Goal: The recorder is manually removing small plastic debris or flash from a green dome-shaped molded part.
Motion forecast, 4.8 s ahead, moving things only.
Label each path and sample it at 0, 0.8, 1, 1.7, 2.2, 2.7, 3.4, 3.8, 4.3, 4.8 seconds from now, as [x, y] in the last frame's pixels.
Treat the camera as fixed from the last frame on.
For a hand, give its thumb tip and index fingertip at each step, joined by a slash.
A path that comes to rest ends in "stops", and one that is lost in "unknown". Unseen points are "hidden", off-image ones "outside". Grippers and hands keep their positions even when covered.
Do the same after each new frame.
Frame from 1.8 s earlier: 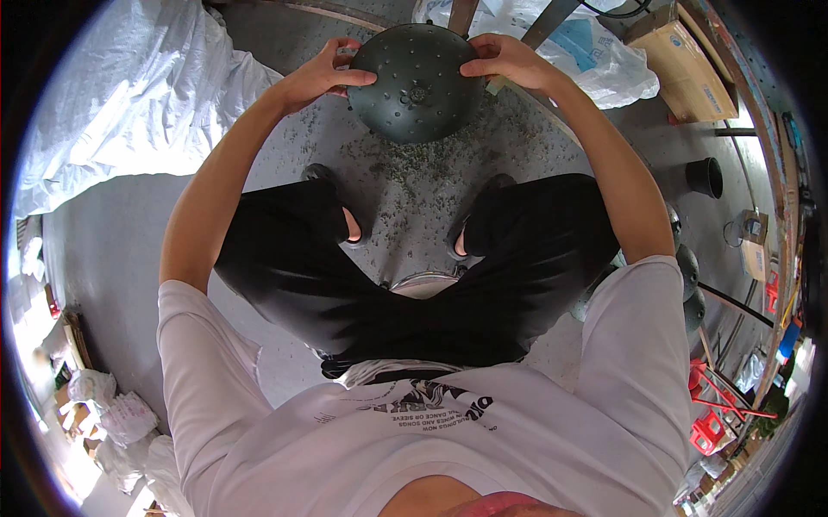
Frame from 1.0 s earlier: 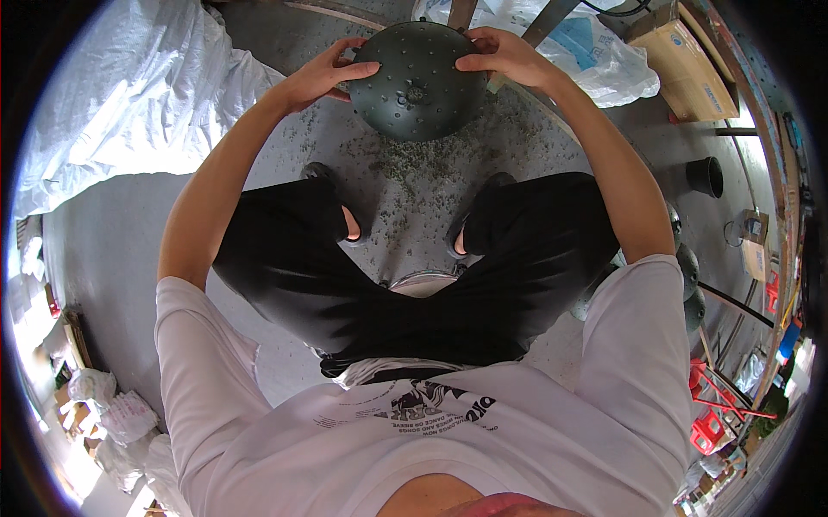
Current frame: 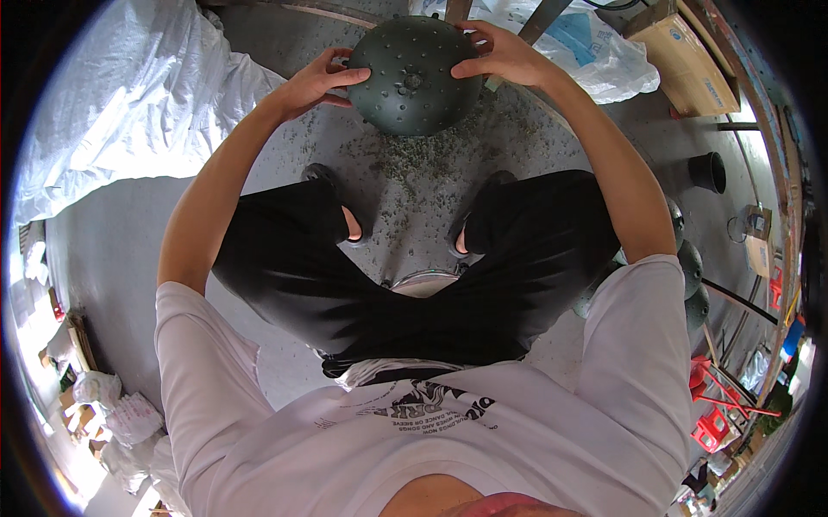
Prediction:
left hand: [368, 73]/[353, 54] [375, 71]/[356, 46] [363, 56]/[358, 49] [381, 70]/[370, 29] [380, 53]/[367, 23] [375, 40]/[364, 20] stops
right hand: [452, 74]/[457, 25] [453, 53]/[466, 30] [451, 47]/[463, 27] [445, 51]/[461, 27] [441, 46]/[463, 23] [440, 37]/[461, 26] stops

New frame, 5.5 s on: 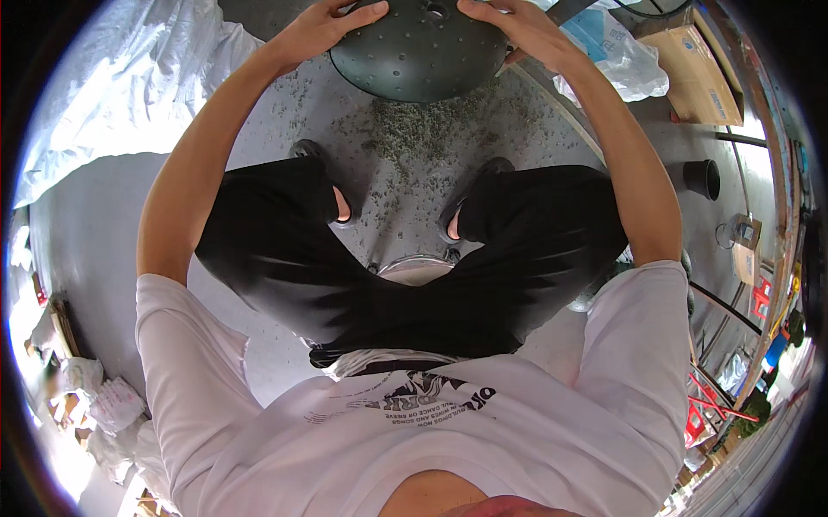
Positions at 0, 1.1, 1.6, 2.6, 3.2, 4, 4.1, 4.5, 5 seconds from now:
green studded plastic dome: [418, 43] [421, 58] [404, 74] [384, 83] [395, 65] [419, 54] [419, 54] [426, 53] [426, 54]
left hand: [387, 2]/outside [400, 44]/[374, 11] [396, 22]/[373, 23] [406, 39]/[380, 40] [377, 18]/[372, 32] [394, 38]/[367, 15] [395, 38]/[366, 16] stops
right hand: [459, 2]/[478, 22] [453, 48]/[472, 18] [443, 74]/[448, 20] [427, 81]/[434, 73] [468, 106]/[474, 70] [456, 71]/[481, 33] [456, 69]/[482, 31] [460, 63]/[487, 26] [456, 51]/[481, 14]

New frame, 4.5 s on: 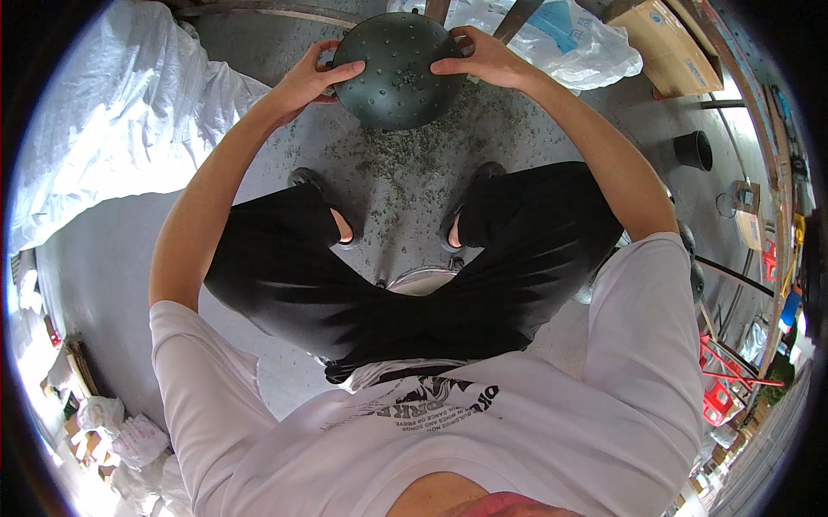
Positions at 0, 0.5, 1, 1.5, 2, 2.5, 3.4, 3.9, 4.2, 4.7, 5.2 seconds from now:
left hand: [360, 65]/[339, 46] [362, 63]/[337, 50] [360, 59]/[343, 36] [365, 52]/[347, 37] [357, 42]/[342, 32] [358, 40]/[342, 30] [354, 39]/[338, 29] stops
right hand: [430, 75]/[453, 35] [425, 64]/[444, 24] [446, 20]/[440, 16] [423, 45]/[433, 20] [416, 33]/[433, 10] [414, 18]/[433, 17] stops

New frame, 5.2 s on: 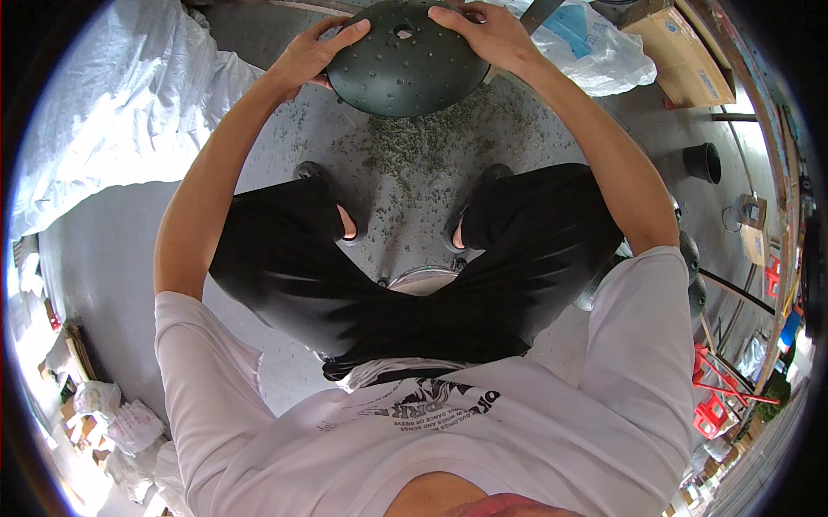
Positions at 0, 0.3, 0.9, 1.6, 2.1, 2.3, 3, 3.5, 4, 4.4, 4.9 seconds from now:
green studded plastic dome: [408, 56] [415, 36] [407, 75] [414, 81] [386, 65] [372, 67] [364, 39] [390, 66] [393, 64] [397, 59] [407, 59]
left hand: [365, 28]/[352, 23] outside/[353, 0] [376, 67]/[355, 44] [397, 61]/[363, 47] [344, 50]/[317, 51] [326, 58]/[306, 50] [288, 53]/[294, 55] [340, 64]/[321, 39] [356, 55]/[334, 36] [351, 52]/[340, 34] [375, 52]/[347, 29]
right hand: [428, 9]/[454, 16] outside [430, 53]/[443, 24] [459, 14]/[449, 12] [422, 70]/[438, 43] [418, 80]/[412, 73] [520, 197]/[512, 183] [416, 77]/[423, 47] [431, 57]/[445, 27] [439, 44]/[455, 20] [437, 36]/[459, 10]

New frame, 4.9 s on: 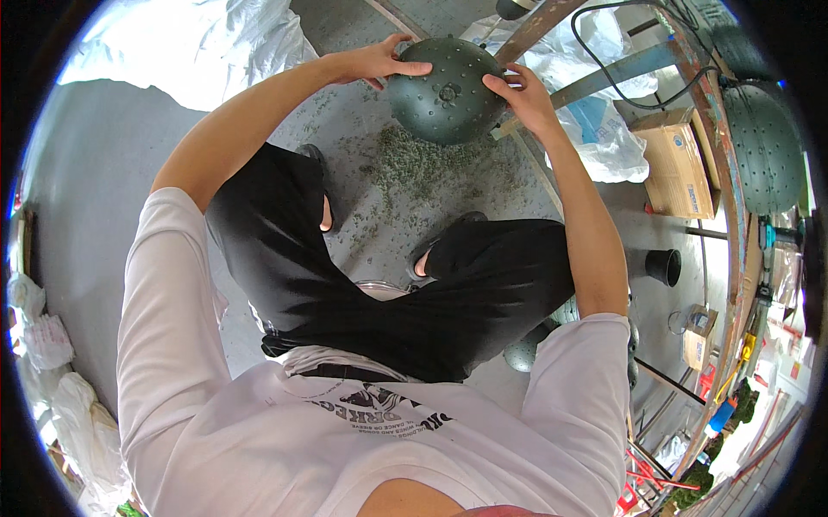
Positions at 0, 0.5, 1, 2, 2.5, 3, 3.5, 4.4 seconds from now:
right hand: [482, 81]/[505, 68] [473, 93]/[496, 63] [474, 92]/[498, 63] [477, 90]/[503, 61] [474, 97]/[501, 62] [472, 83]/[498, 69] [476, 81]/[504, 65] [483, 73]/[506, 63]

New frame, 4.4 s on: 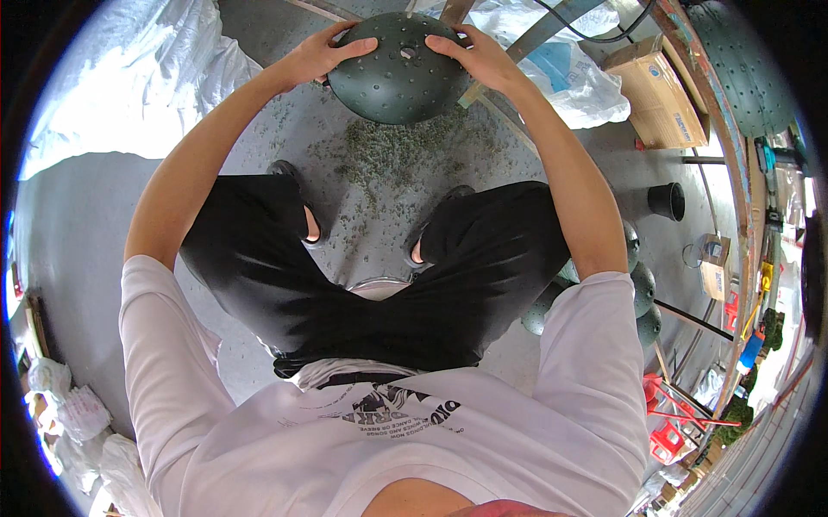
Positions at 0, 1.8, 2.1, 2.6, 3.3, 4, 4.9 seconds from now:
green studded plastic dome: [397, 67] [395, 66] [393, 66] [390, 49] [367, 87] [332, 69] [339, 67]
left hand: [373, 44]/[358, 26] [371, 39]/[359, 17] [372, 41]/[356, 22] [371, 6]/outside [349, 71]/[341, 39] [290, 54]/[289, 29] [297, 49]/[294, 26]
right hand: [425, 46]/[451, 29] [428, 43]/[451, 30] [428, 43]/[454, 29] [442, 5]/[451, 8] [434, 91]/[453, 64] [727, 261]/[603, 292] [734, 293]/[612, 314]

